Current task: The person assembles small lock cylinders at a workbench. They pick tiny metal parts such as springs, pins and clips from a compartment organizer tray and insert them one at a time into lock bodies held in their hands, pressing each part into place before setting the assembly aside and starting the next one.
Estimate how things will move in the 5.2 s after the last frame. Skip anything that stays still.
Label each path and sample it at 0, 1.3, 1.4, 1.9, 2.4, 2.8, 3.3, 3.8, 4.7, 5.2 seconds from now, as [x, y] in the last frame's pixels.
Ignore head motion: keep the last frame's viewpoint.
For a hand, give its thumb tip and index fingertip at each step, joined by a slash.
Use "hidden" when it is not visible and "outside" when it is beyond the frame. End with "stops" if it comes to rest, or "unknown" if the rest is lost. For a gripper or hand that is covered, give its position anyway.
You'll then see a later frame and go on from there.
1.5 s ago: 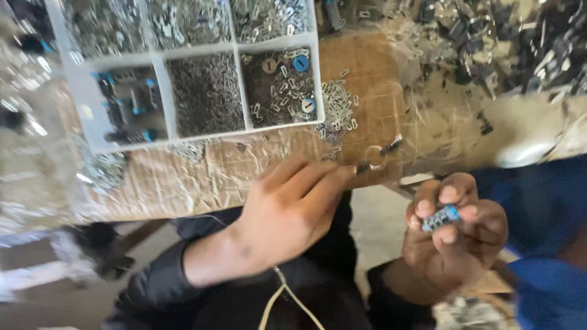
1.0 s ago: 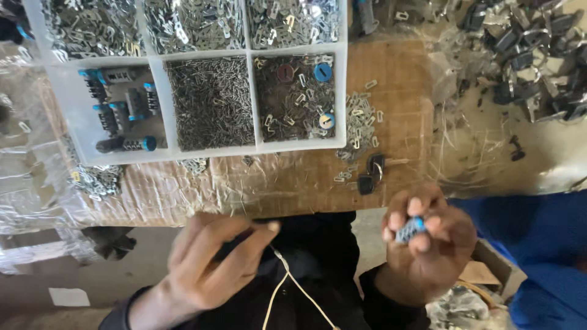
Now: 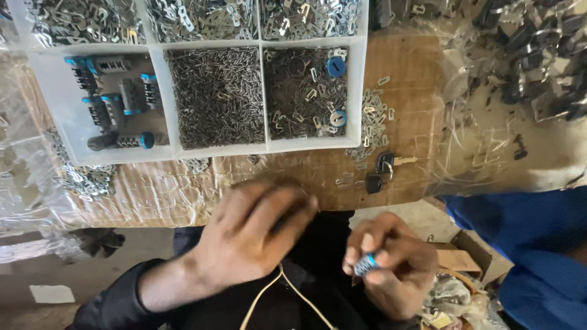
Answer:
grey lock cylinder with blue cap: [366, 265] [246, 258] [249, 262] [282, 250] [266, 244] [255, 247] [268, 269] [279, 247] [279, 237] [299, 240]
left hand: [291, 229]/[309, 204] [209, 282]/[216, 277] [213, 279]/[222, 277] [216, 209]/[187, 164] [214, 199]/[182, 153] [211, 198]/[193, 152] [233, 213]/[199, 166] [239, 203]/[199, 153] [221, 228]/[213, 220] [285, 258]/[279, 245]
right hand: [373, 277]/[376, 265] [253, 281]/[249, 253] [262, 279]/[256, 249] [283, 266]/[286, 225] [263, 263]/[268, 226] [251, 265]/[256, 228] [265, 285]/[273, 248] [279, 265]/[281, 230] [278, 250]/[287, 213] [300, 259]/[305, 225]

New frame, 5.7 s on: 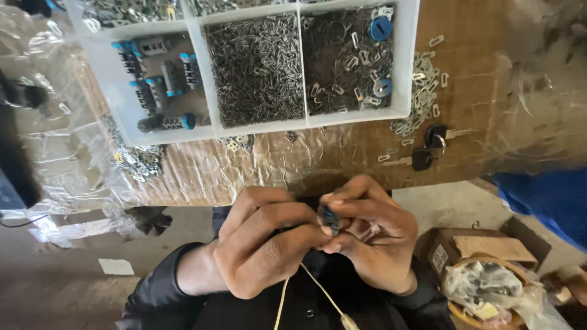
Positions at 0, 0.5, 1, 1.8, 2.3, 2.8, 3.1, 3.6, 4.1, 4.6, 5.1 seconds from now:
grey lock cylinder with blue cap: [329, 220] [325, 255] [414, 228] [348, 241] [407, 227] [371, 226] [376, 229] [372, 225] [366, 228] [375, 254] [418, 244]
left hand: [319, 231]/[318, 226] [313, 263]/[326, 247] [361, 192]/[365, 174] [336, 248]/[341, 244] [355, 212]/[378, 191] [358, 230]/[371, 224] [368, 236]/[372, 234] [365, 256]/[380, 238] [365, 244]/[376, 239] [365, 259]/[372, 226] [360, 212]/[369, 188]
right hand: [332, 239]/[334, 207] [331, 264]/[332, 246] [407, 248]/[425, 214] [350, 266]/[352, 236] [402, 246]/[417, 212] [366, 243]/[375, 212] [370, 253]/[384, 225] [373, 246]/[379, 211] [362, 248]/[371, 211] [369, 272]/[381, 247] [416, 269]/[432, 235]

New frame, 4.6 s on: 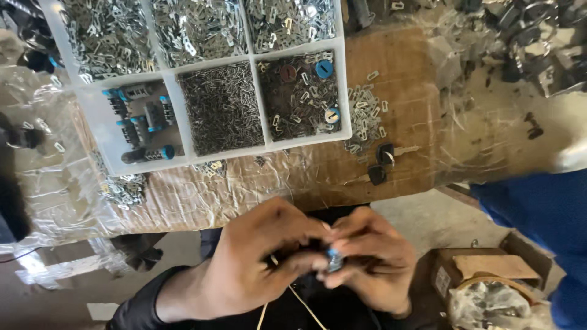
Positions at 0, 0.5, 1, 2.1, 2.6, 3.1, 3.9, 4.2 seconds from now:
grey lock cylinder with blue cap: [334, 259] [371, 247] [324, 236] [264, 239] [300, 234] [284, 251] [279, 227] [270, 231]
left hand: [319, 261]/[323, 231] [313, 219]/[316, 195] [233, 203]/[229, 199] [224, 252]/[224, 214] [241, 199]/[203, 151] [238, 216]/[208, 173] [191, 221]/[183, 207] [235, 257]/[227, 243]
right hand: [330, 277]/[338, 252] [371, 271]/[382, 238] [319, 256]/[331, 220] [264, 251]/[265, 221] [298, 250]/[307, 223] [287, 270]/[290, 234] [278, 244]/[286, 205] [268, 251]/[272, 214]

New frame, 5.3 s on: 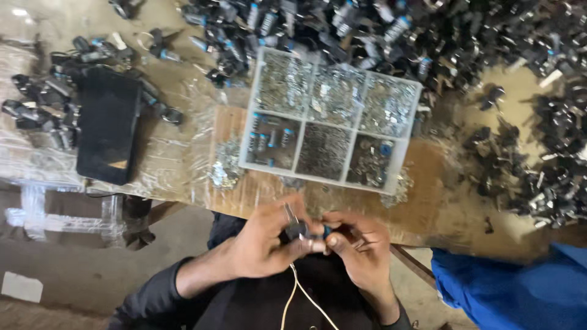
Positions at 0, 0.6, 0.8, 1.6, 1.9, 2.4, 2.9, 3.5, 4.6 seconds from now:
grey lock cylinder with blue cap: [286, 138] [286, 138] [304, 140] [382, 149] [375, 153] [364, 148] [361, 156] [364, 157] [359, 161]
right hand: [334, 235]/[333, 218] [272, 196]/[272, 162] [274, 159]/[272, 133] [391, 155]/[395, 127] [387, 152]/[389, 140] [360, 155]/[376, 130] [356, 162]/[375, 142] [358, 161]/[378, 142] [357, 164]/[372, 153]

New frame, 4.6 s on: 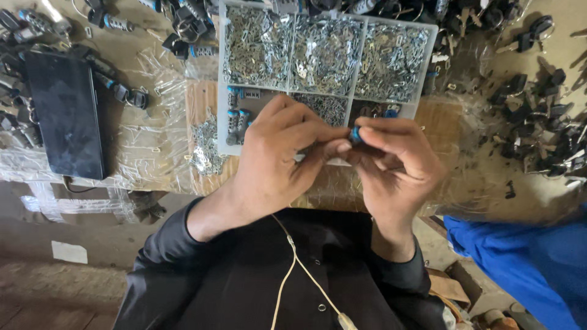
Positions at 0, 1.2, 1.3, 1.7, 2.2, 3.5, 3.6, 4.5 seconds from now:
left hand: [338, 144]/[340, 131] [331, 131]/[333, 113] [330, 134]/[331, 117] [329, 145]/[329, 129] [321, 134]/[333, 121] [325, 158]/[327, 145] [325, 159]/[326, 147] [328, 169]/[331, 156]
right hand: [349, 146]/[365, 134] [348, 139]/[367, 119] [347, 140]/[366, 118] [344, 153]/[361, 131] [345, 148]/[366, 121] [342, 147]/[361, 119] [342, 150]/[359, 125] [340, 155]/[356, 132]

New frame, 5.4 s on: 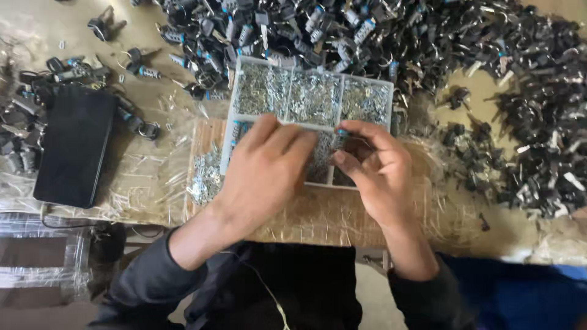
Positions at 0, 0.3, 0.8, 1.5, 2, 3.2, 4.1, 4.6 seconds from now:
grey lock cylinder with blue cap: [340, 139] [338, 132] [334, 136] [335, 145] [342, 135] [349, 130] [346, 140] [342, 141]
left hand: [303, 164]/[309, 147] [305, 151]/[310, 139] [306, 149]/[313, 128] [324, 140]/[319, 127] [315, 139]/[317, 127] [317, 146]/[322, 125] [333, 140]/[331, 125] [329, 143]/[328, 130]
right hand: [338, 156]/[345, 127] [334, 149]/[340, 119] [334, 149]/[335, 124] [335, 156]/[339, 135] [338, 149]/[344, 125] [344, 138]/[354, 113] [339, 149]/[349, 132] [339, 150]/[345, 133]

